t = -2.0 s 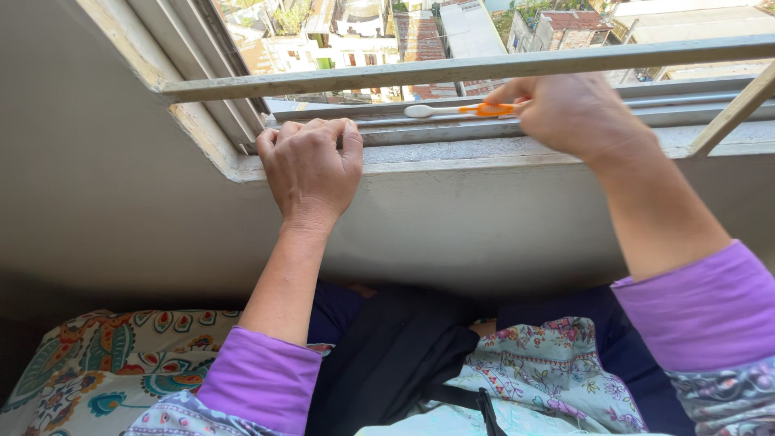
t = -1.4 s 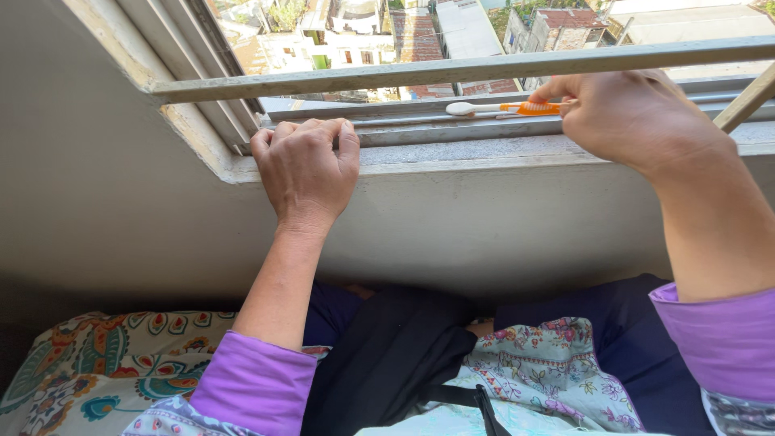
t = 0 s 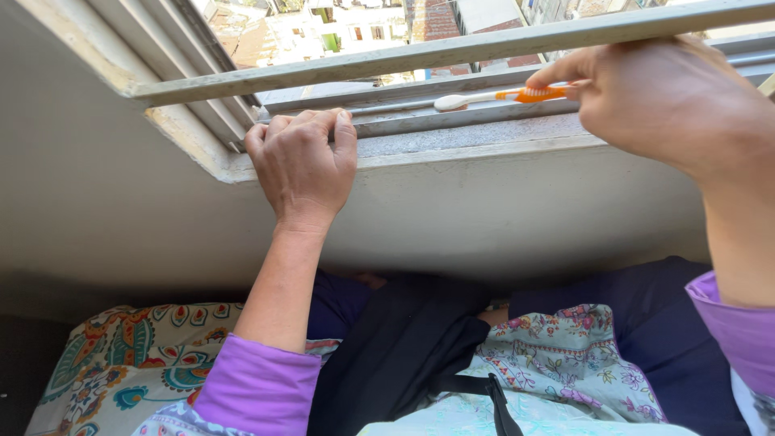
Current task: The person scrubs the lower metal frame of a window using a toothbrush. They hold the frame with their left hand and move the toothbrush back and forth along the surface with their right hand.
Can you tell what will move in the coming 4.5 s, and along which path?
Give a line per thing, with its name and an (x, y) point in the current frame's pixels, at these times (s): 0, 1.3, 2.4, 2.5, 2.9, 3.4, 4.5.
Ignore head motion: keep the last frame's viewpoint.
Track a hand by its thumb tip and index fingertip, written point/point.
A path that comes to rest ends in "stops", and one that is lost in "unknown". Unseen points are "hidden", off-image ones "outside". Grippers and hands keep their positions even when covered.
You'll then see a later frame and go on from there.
orange and white toothbrush: (526, 94) (471, 94) (563, 87) (581, 83) (469, 96) (559, 87) (460, 89)
right hand: (603, 97)/(546, 75) (532, 90)/(474, 79) (633, 89)/(584, 68) (649, 88)/(607, 71) (533, 96)/(485, 78) (604, 85)/(569, 72) (505, 77)/(463, 67)

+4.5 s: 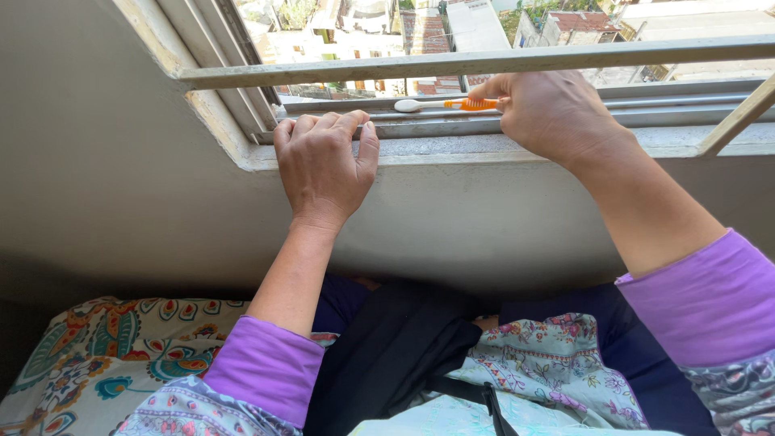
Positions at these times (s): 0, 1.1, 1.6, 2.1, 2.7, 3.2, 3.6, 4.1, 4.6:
orange and white toothbrush: (469, 104) (534, 108) (494, 104) (530, 119) (547, 157) (476, 141) (577, 130) (633, 156) (513, 153)
right hand: (512, 97)/(473, 85) (582, 113)/(543, 94) (546, 115)/(509, 96) (593, 121)/(541, 106) (599, 175)/(567, 148) (522, 157)/(501, 137) (623, 159)/(608, 128) (682, 172)/(666, 147) (554, 166)/(543, 140)

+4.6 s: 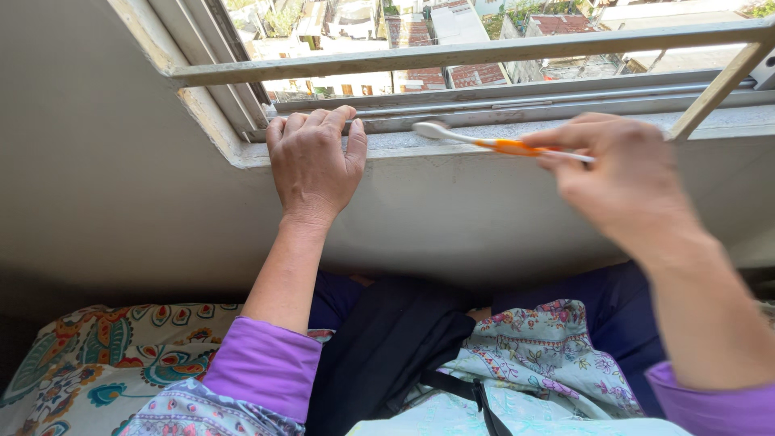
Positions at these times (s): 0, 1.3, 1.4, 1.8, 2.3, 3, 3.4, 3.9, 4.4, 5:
orange and white toothbrush: (503, 147) (465, 141) (505, 136) (589, 135) (559, 100) (524, 100) (511, 93) (469, 122) (456, 120) (504, 135)
left hand: (355, 119)/(348, 112) (358, 120)/(353, 113) (358, 121)/(353, 115) (360, 122)/(354, 115) (361, 121)/(356, 116) (361, 121)/(356, 114) (360, 120)/(355, 114) (358, 120)/(353, 111) (342, 126)/(344, 95) (343, 125)/(352, 103)
right hand: (543, 158)/(531, 134) (515, 150)/(501, 133) (557, 142)/(540, 125) (644, 141)/(629, 119) (607, 112)/(594, 93) (575, 107)/(564, 94) (551, 101)/(542, 89) (520, 119)/(502, 105) (495, 117)/(482, 104) (542, 127)/(529, 114)

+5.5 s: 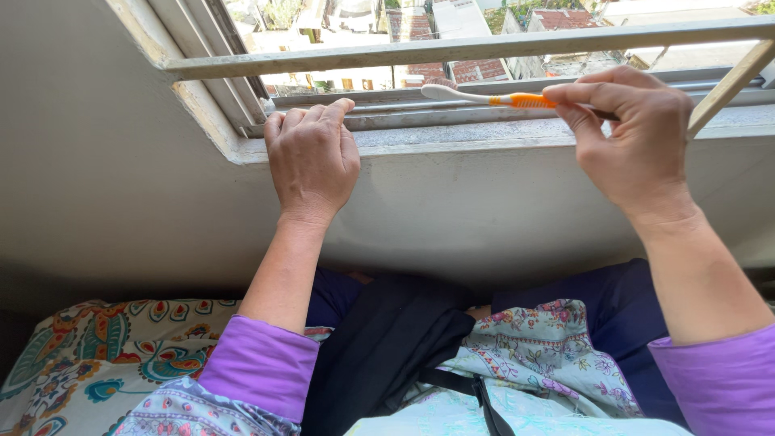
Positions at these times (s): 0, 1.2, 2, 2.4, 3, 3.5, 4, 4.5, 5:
orange and white toothbrush: (518, 99) (534, 129) (546, 116) (539, 112) (524, 125) (547, 96) (514, 125) (500, 138) (501, 125)
left hand: (336, 121)/(347, 102) (335, 120)/(346, 104) (334, 120)/(347, 106) (335, 119)/(346, 107) (333, 118)/(343, 108) (348, 117)/(347, 116) (350, 110)/(342, 108) (349, 103)/(342, 114) (338, 107)/(335, 118)
right hand: (555, 105)/(548, 90) (573, 123)/(569, 112) (590, 119)/(579, 107) (583, 115)/(577, 104) (566, 122)/(560, 108) (586, 107)/(577, 95) (556, 128)/(547, 113) (541, 135)/(533, 121) (533, 122)/(523, 108)

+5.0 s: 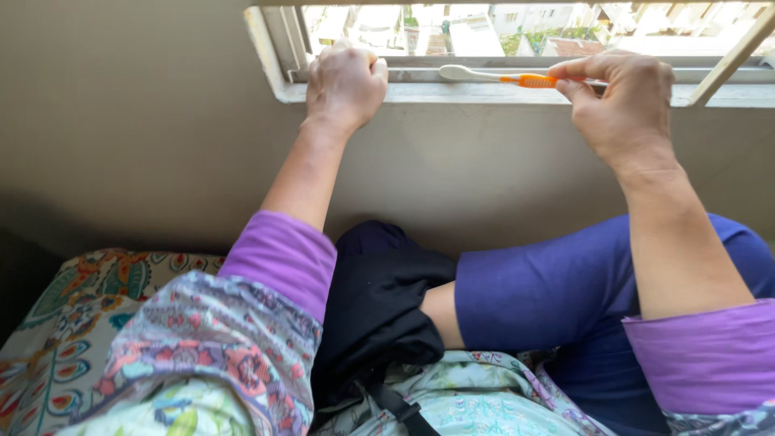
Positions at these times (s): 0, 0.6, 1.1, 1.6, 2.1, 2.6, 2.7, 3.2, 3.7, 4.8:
orange and white toothbrush: (527, 80) (525, 72) (532, 75) (542, 53) (542, 53) (512, 78) (516, 71) (516, 59) (508, 66) (511, 58)
right hand: (557, 77)/(549, 63) (562, 64)/(555, 52) (566, 68)/(563, 62) (577, 66)/(577, 54) (575, 67)/(574, 51) (546, 74)/(546, 63) (545, 70)/(544, 59) (539, 66)/(540, 57) (538, 69)/(540, 63) (532, 66)/(534, 53)

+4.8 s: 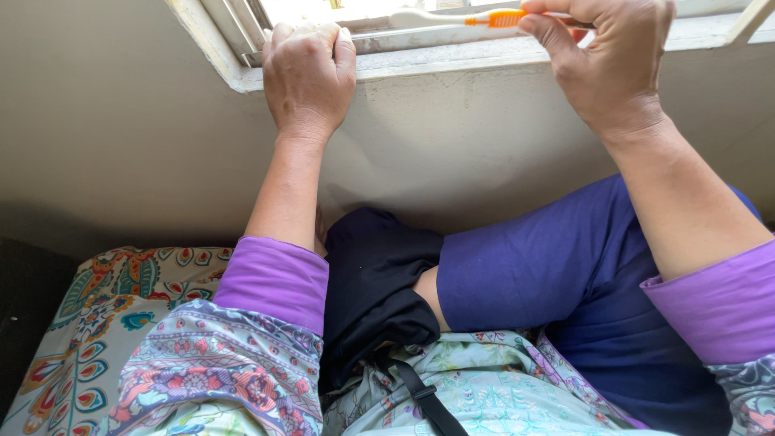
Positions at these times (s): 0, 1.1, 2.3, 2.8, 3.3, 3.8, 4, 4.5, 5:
orange and white toothbrush: (495, 18) (561, 19) (592, 43) (634, 44) (552, 45) (574, 38) (578, 41) (559, 50) (693, 44)
right hand: (523, 25)/(524, 9) (589, 17)/(591, 3) (631, 47)/(637, 25) (680, 55)/(684, 29) (598, 53)/(599, 30) (621, 40)/(619, 20) (629, 54)/(631, 33) (606, 62)/(608, 41) (730, 54)/(732, 35)

